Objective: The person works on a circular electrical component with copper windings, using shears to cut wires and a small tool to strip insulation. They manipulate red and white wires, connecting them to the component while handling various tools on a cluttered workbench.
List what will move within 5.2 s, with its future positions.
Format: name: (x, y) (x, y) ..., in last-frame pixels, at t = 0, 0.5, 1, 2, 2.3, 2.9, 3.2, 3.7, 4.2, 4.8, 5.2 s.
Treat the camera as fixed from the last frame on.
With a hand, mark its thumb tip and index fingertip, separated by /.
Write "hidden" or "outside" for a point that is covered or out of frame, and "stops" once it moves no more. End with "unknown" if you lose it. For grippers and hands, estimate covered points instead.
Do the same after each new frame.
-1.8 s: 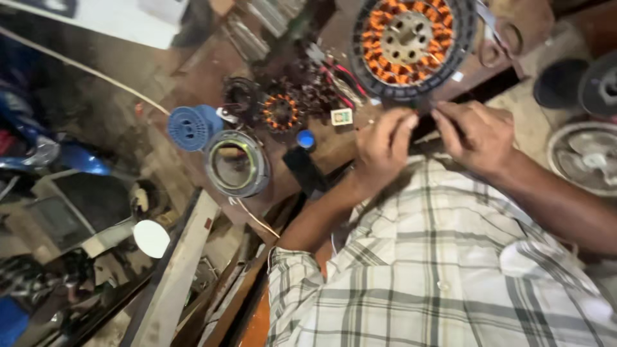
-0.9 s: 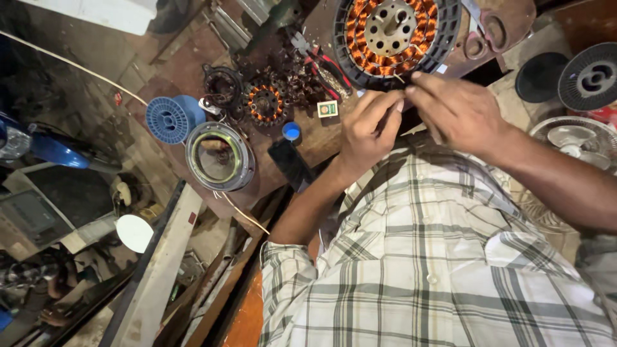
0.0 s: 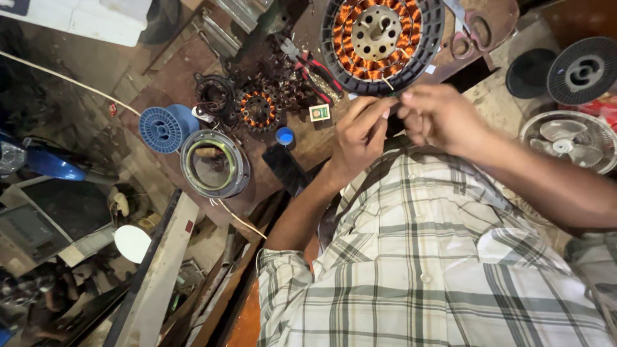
short red wire: hidden hidden hidden hidden hidden hidden hidden (365, 119) (356, 94) (350, 96) (345, 100)
left hand: (380, 114)/(390, 97) (379, 115)/(389, 98) (388, 107)/(390, 94) (395, 108)/(398, 98) (397, 110)/(400, 100) (387, 119)/(391, 108) (385, 120)/(389, 108) (315, 158)/(324, 145) (303, 117)/(298, 105) (293, 120)/(302, 109) (287, 124)/(293, 114)
right hand: (407, 97)/(405, 111) (401, 110)/(407, 100) (402, 103)/(400, 116) (410, 112)/(405, 107) (419, 100)/(416, 95) (406, 116)/(408, 103) (406, 122)/(414, 95) (396, 115)/(398, 112) (412, 97)/(406, 83) (394, 103)/(401, 98) (385, 112)/(390, 106)

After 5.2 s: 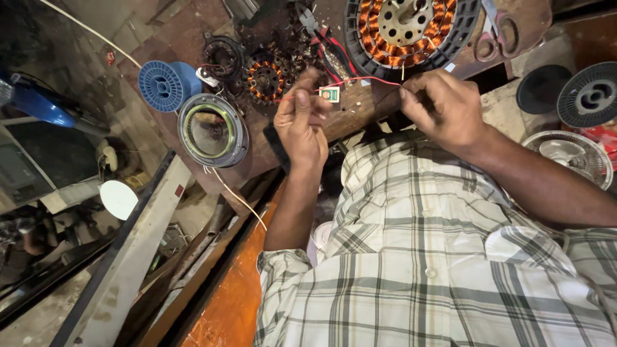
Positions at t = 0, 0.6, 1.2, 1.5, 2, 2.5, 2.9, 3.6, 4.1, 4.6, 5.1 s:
short red wire: (362, 78) (381, 67) stops
short red wire: hidden hidden hidden (497, 178) (456, 250) (434, 193) hidden hidden hidden hidden hidden
left hand: (299, 94)/(307, 84) (305, 121)/(314, 116) (512, 91)/(518, 71) (584, 300)/(584, 259) outside/(561, 318) (491, 346)/(502, 318) (416, 146)/(416, 142) (407, 92)/(409, 77) (399, 95)/(410, 74) (395, 99)/(408, 78) (408, 90)/(422, 68)
right hand: (404, 95)/(411, 89) (462, 19)/(464, 9) (505, 99)/(513, 83) (503, 67)/(498, 52) (476, 79)/(471, 73) (444, 126)/(445, 117) (415, 91)/(393, 56) (420, 87)/(424, 77) (418, 86)/(417, 93) (419, 93)/(423, 86) (431, 79)/(432, 77)

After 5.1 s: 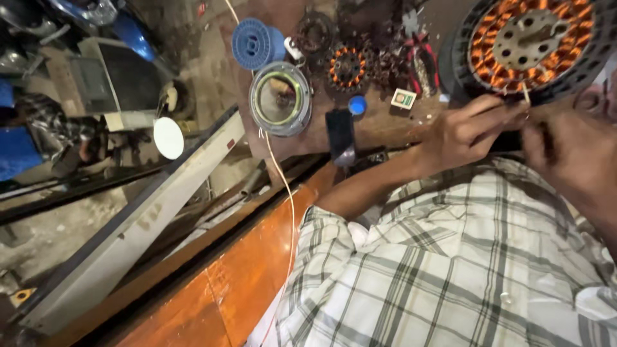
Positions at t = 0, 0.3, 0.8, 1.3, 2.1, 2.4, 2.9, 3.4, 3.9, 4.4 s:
short red wire: hidden hidden (478, 101) (424, 89) hidden hidden hidden hidden (478, 143) (462, 99)
left hand: (498, 122)/(526, 103) (493, 128)/(521, 107) (502, 123)/(522, 113) (499, 123)/(514, 109) (500, 121)/(490, 100) (491, 123)/(501, 108) (485, 127)/(505, 107) (486, 125)/(503, 109) (452, 165)/(476, 159) (395, 86)/(395, 90)
right hand: (532, 117)/(533, 116) (526, 120)/(533, 113) (520, 136)/(523, 125) (512, 132)/(513, 129) (608, 76)/(611, 69) (521, 123)/(540, 112) (511, 119)/(514, 118) (516, 114)/(505, 130) (516, 119)/(520, 110) (528, 107)/(514, 126)

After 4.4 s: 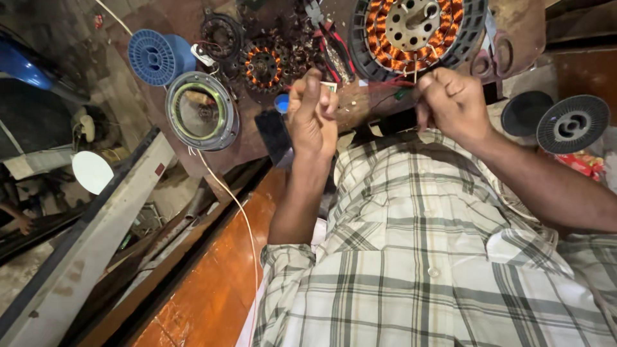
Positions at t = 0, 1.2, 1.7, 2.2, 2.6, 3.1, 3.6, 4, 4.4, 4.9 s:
pink-handled scissors: (492, 43) hidden hidden hidden (545, 148) (464, 166) (450, 166) (471, 170) (472, 158) (469, 173)
dark wooden drawer: hidden (458, 123) (475, 135) (490, 131) stops
long white insulating sleeve: hidden hidden (480, 166) (480, 166) (480, 166) (435, 140) (431, 133) (424, 127) (426, 134) (437, 140)
short white sleeve pieces: hidden hidden hidden hidden hidden hidden hidden (392, 155) (401, 160) (412, 168)
left hand: (307, 82)/(309, 85) (413, 185)/(404, 193) (441, 173)/(441, 163) (431, 122)/(417, 127) (439, 125)/(432, 126) (428, 151)/(413, 141) (408, 146)/(409, 141) (390, 152)/(395, 148) (418, 157)/(417, 156) (423, 169)/(422, 168)
right hand: (427, 82)/(420, 101) (504, 85)/(513, 88) unknown

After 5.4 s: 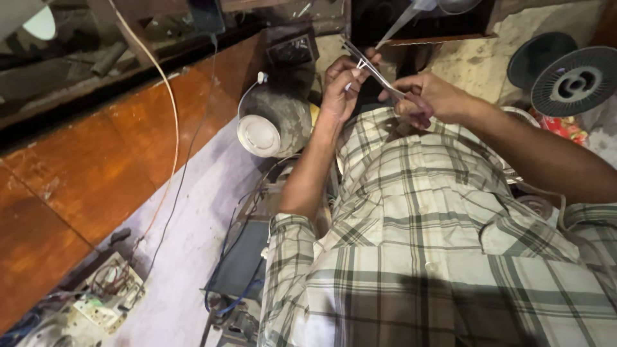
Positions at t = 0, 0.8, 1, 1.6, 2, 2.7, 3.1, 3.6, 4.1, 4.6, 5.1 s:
pink-handled scissors: (391, 89) (409, 82) (417, 69) (411, 66) (409, 73) outside outside stops
short white sleeve pieces: (354, 77) (348, 65) (355, 43) (375, 62) (375, 59) (379, 39) outside outside (405, 16) (380, 27) outside
left hand: (360, 72)/(361, 72) (347, 60)/(355, 56) (356, 53)/(360, 48) (372, 60)/(379, 60) (373, 61)/(376, 47) (380, 56)/(374, 18) outside outside (285, 9)/outside outside outside
right hand: (398, 112)/(388, 101) (412, 105)/(404, 101) (410, 99)/(418, 77) (398, 101)/(409, 75) (400, 103)/(404, 78) outside outside (309, 57)/(304, 55) (386, 33)/(396, 5) (361, 27)/(392, 1) outside

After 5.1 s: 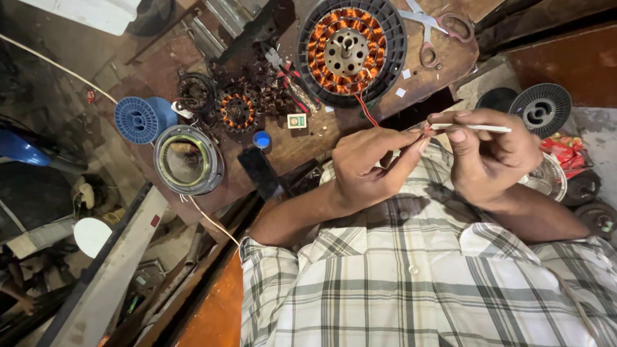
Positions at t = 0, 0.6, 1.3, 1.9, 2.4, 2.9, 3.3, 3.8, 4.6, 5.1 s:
short red wire: (368, 118) (370, 111) (370, 109) (372, 107) (370, 104) (372, 107) (372, 108) (374, 111) (376, 112) (370, 108)
short red wire: (373, 118) (375, 110) (376, 108) (376, 109) (377, 105) (378, 107) (378, 109) (380, 111) (380, 115) (377, 109)
short white sleeve pieces: (471, 127) (471, 134) (468, 107) (460, 112) (461, 112) (459, 108) (460, 109) (459, 108) (450, 110) (453, 122)
left hand: (422, 144)/(416, 135) (420, 136)/(413, 125) (422, 134)/(416, 123) (417, 131)/(413, 120) (415, 132)/(417, 121) (417, 132)/(420, 123) (420, 135)/(422, 127) (418, 136)/(422, 126) (419, 140)/(420, 132) (413, 137)/(417, 131)
right hand: (460, 127)/(465, 116) (462, 130)/(470, 119) (461, 114)/(457, 110) (449, 114)/(448, 113) (448, 113)/(447, 111) (454, 111)/(447, 109) (456, 113)/(449, 109) (454, 106)/(449, 109) (442, 113)/(439, 113) (447, 124)/(444, 116)

